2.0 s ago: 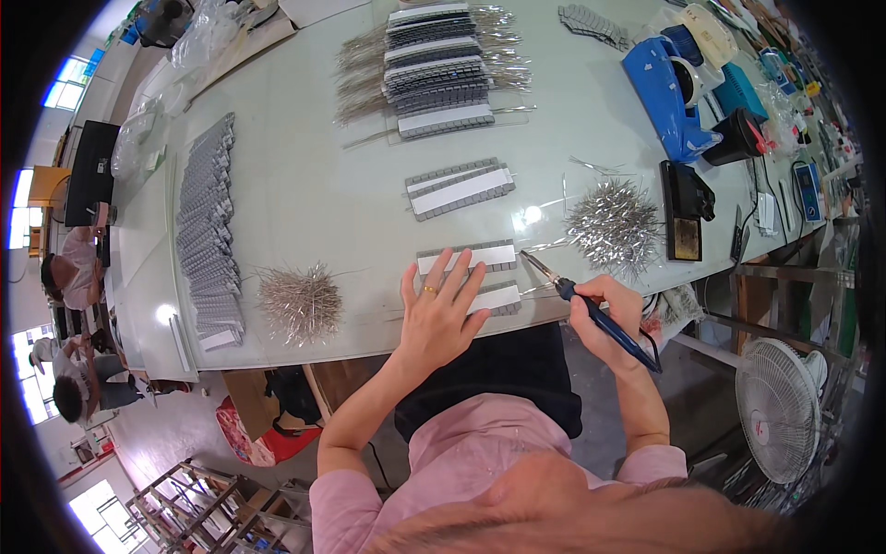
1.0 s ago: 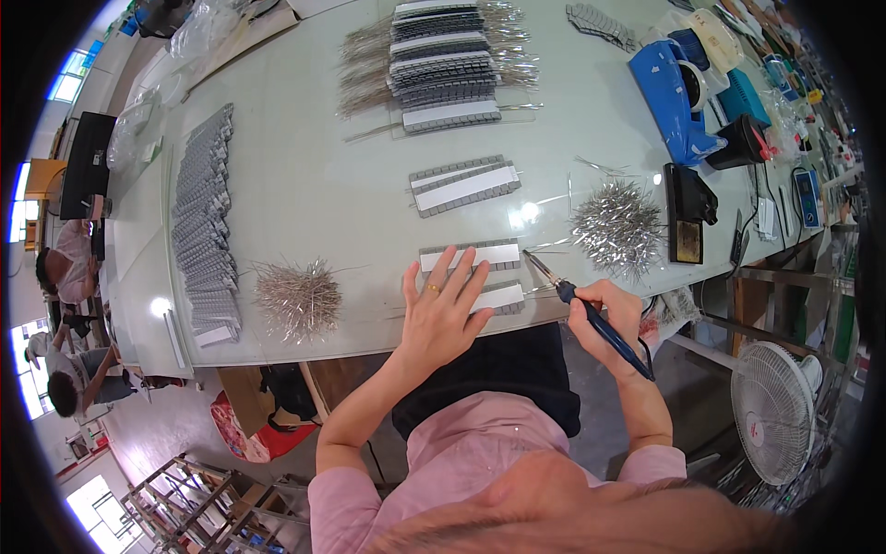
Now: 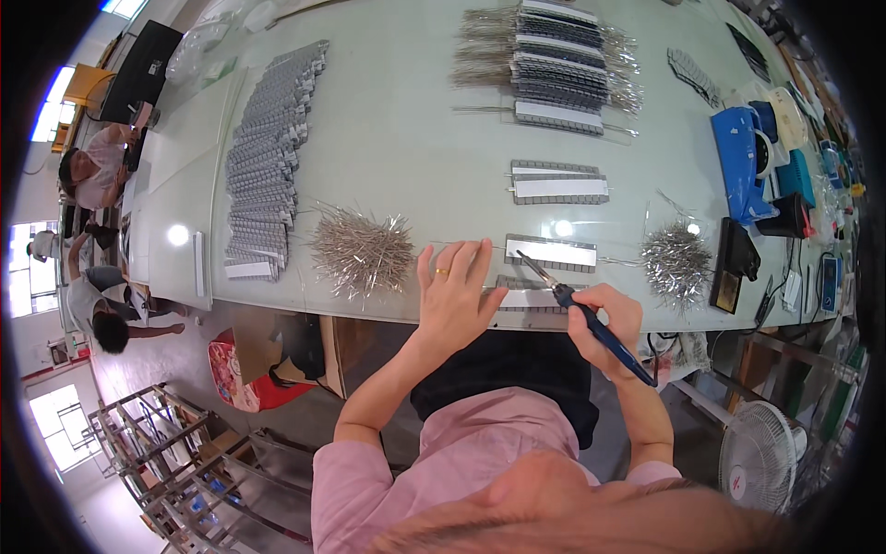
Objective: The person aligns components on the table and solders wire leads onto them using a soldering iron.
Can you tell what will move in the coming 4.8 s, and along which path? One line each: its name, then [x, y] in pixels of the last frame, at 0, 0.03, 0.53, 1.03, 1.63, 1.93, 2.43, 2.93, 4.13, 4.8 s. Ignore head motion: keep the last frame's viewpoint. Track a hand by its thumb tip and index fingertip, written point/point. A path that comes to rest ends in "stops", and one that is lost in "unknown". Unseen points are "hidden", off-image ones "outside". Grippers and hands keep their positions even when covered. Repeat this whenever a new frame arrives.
blue-handled soldering iron: [576, 306] [572, 304] [561, 296] [567, 289] [647, 314] [640, 320] [638, 315] [671, 320] [655, 306] [670, 260]
bundle of grey-and-white strips with leads: [534, 298] [534, 298] [534, 298] [534, 298] [534, 298] [534, 298] [534, 294] [534, 325] [528, 283] [551, 290]
left hand: [495, 289]/[485, 244] [496, 289]/[486, 244] [501, 291]/[492, 245] [513, 324]/[507, 284] [563, 307]/[570, 258] [558, 311]/[567, 263] [551, 329]/[559, 279] [528, 332]/[553, 317] [557, 308]/[571, 273] [555, 298]/[570, 265]
right hand: [572, 308]/[578, 299] [567, 307]/[573, 298] [556, 295]/[560, 285] [561, 286]/[566, 281] [645, 309]/[649, 306] [638, 315]/[644, 312] [634, 311]/[639, 309] [669, 318]/[674, 311] [657, 306]/[661, 297] [674, 273]/[676, 265]

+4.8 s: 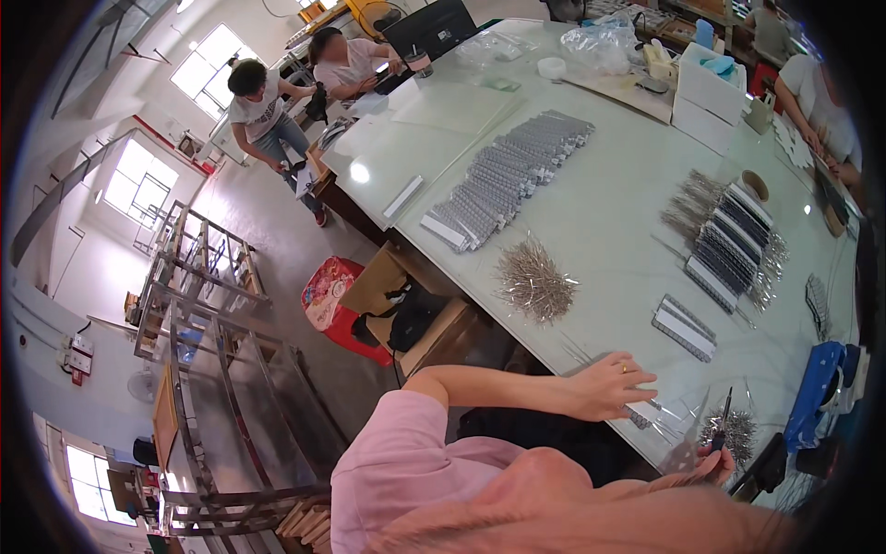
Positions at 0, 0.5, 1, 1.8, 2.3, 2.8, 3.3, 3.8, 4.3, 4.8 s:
blue-handled soldering iron: [718, 439] [704, 448] [689, 431] [677, 454] [682, 454] [695, 473] [680, 444] [667, 433] [649, 413] [642, 400]
grey-and-white strip: [682, 332] [683, 331] [650, 363] stops
left hand: [626, 410]/[653, 389] [666, 341]/[686, 323] [632, 375]/[657, 357] [629, 405]/[653, 382] [632, 408]/[656, 385] [602, 359]/[616, 322] [584, 336]/[582, 299] [585, 354]/[596, 316] [596, 374]/[607, 334] unknown
right hand: [715, 451]/[720, 447] [703, 448]/[711, 442] [681, 432]/[700, 428] [677, 449]/[680, 449] [683, 449]/[685, 449] [692, 468]/[698, 464] [683, 443]/[685, 440] [667, 433]/[674, 427] [648, 413]/[656, 408] [637, 399]/[645, 394]

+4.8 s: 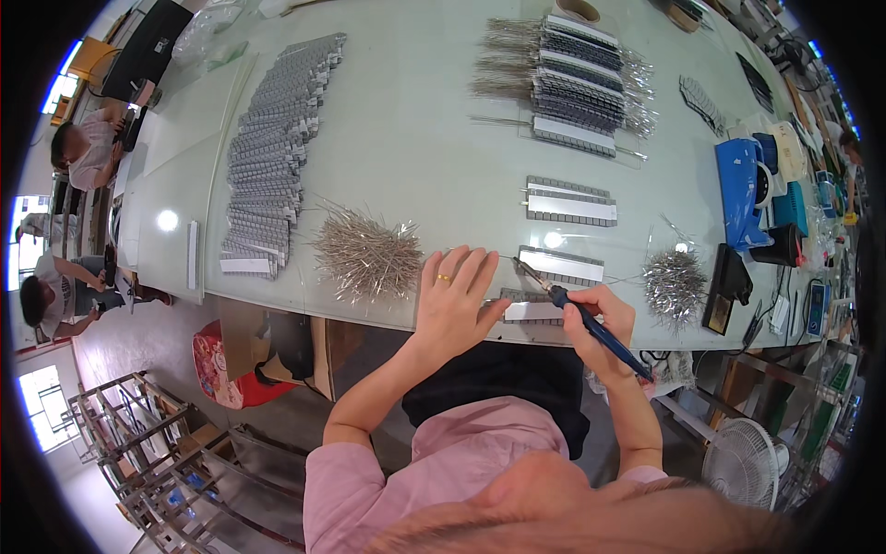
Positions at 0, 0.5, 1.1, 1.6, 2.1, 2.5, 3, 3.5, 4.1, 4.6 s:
blue-handled soldering iron: [572, 306] [571, 306] [572, 303] [645, 299] [585, 301] [576, 295] [581, 290] [642, 292] [640, 288] [648, 287]
bundle of grey-and-white strips with leads: [541, 312] [541, 312] [541, 309] [544, 306] [546, 309] [547, 310] [549, 312] [546, 309] [539, 313] [540, 342]
right hand: [566, 308]/[571, 297] [564, 306]/[570, 296] [567, 304]/[570, 295] [637, 302]/[650, 288] [580, 300]/[587, 290] [568, 294]/[575, 286] [580, 288]/[583, 281] [633, 293]/[647, 284] [628, 291]/[646, 287] [638, 291]/[656, 284]

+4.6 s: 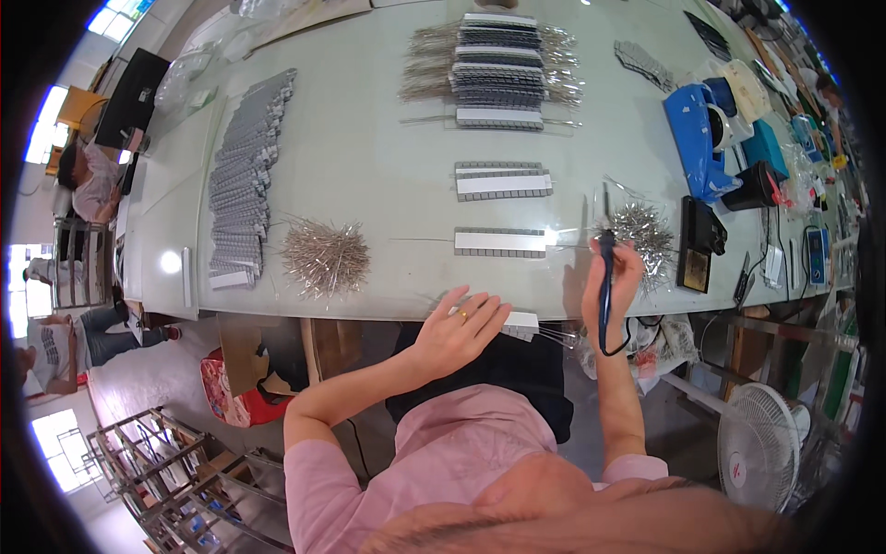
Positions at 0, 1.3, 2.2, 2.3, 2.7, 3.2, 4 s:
blue-handled soldering iron: [606, 253] [578, 238] [553, 264] [536, 268] [609, 260] [586, 255] [576, 258]
bundle of grey-and-white strips with leads: [496, 321] [503, 242] [492, 277] [483, 280] [498, 284] stops
grey-and-white strip: [504, 184] [504, 184] [504, 184] [504, 184] [510, 188] [501, 205] [489, 247]
left hand: [485, 324]/[504, 304] [480, 261]/[490, 225] [480, 297]/[497, 260] [468, 301]/[482, 258] [501, 211]/[511, 176] [491, 223]/[504, 195] [491, 290]/[496, 250]
right hand: [597, 259]/[614, 249] [555, 247]/[558, 236] [528, 288]/[536, 269] [519, 296]/[527, 275] [594, 273]/[594, 265] [573, 271]/[575, 259] [558, 271]/[562, 258]

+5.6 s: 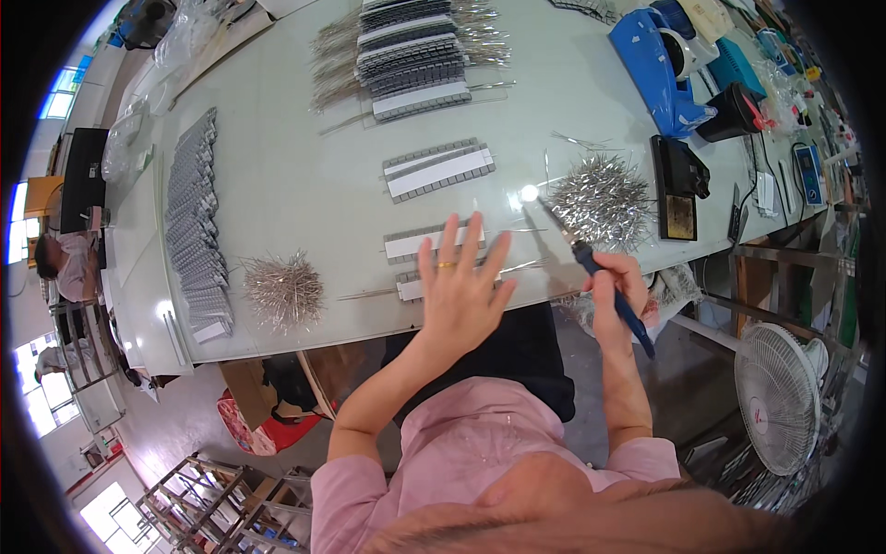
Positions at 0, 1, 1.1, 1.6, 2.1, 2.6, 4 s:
blue-handled soldering iron: [590, 265] [571, 275] [571, 275] [580, 258] [571, 270] [561, 270] [572, 222]
right hand: [592, 273]/[595, 259] [561, 274]/[570, 267] [561, 274]/[570, 266] [572, 260]/[580, 254] [562, 271]/[571, 265] [551, 270]/[564, 263] [580, 236]/[589, 233]

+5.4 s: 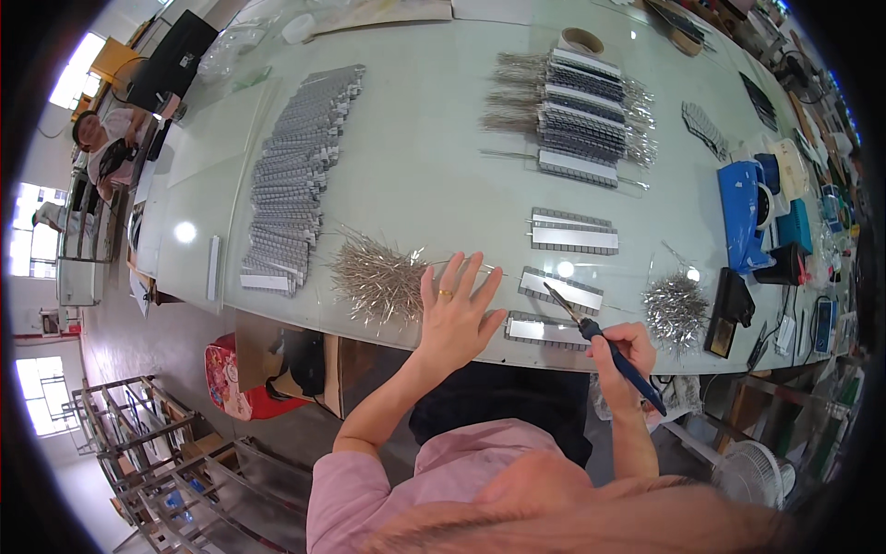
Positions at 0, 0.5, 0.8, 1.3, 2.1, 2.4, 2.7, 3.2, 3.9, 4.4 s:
blue-handled soldering iron: [598, 338] [573, 328] [570, 328] [560, 320] [575, 315] [647, 321] [650, 347] [649, 350] [668, 364] [661, 356]
bundle of grey-and-white strips with leads: [548, 331] [548, 331] [548, 331] [548, 331] [548, 331] [550, 324] [545, 330] [540, 362] [556, 279] [552, 317]
right hand: [593, 340]/[606, 336] [564, 326]/[577, 322] [559, 326]/[571, 323] [552, 319]/[566, 318] [571, 308]/[583, 310] [647, 321]/[654, 319] [647, 345]/[657, 345] [645, 348]/[655, 345] [668, 360]/[675, 360] [659, 355]/[666, 354]

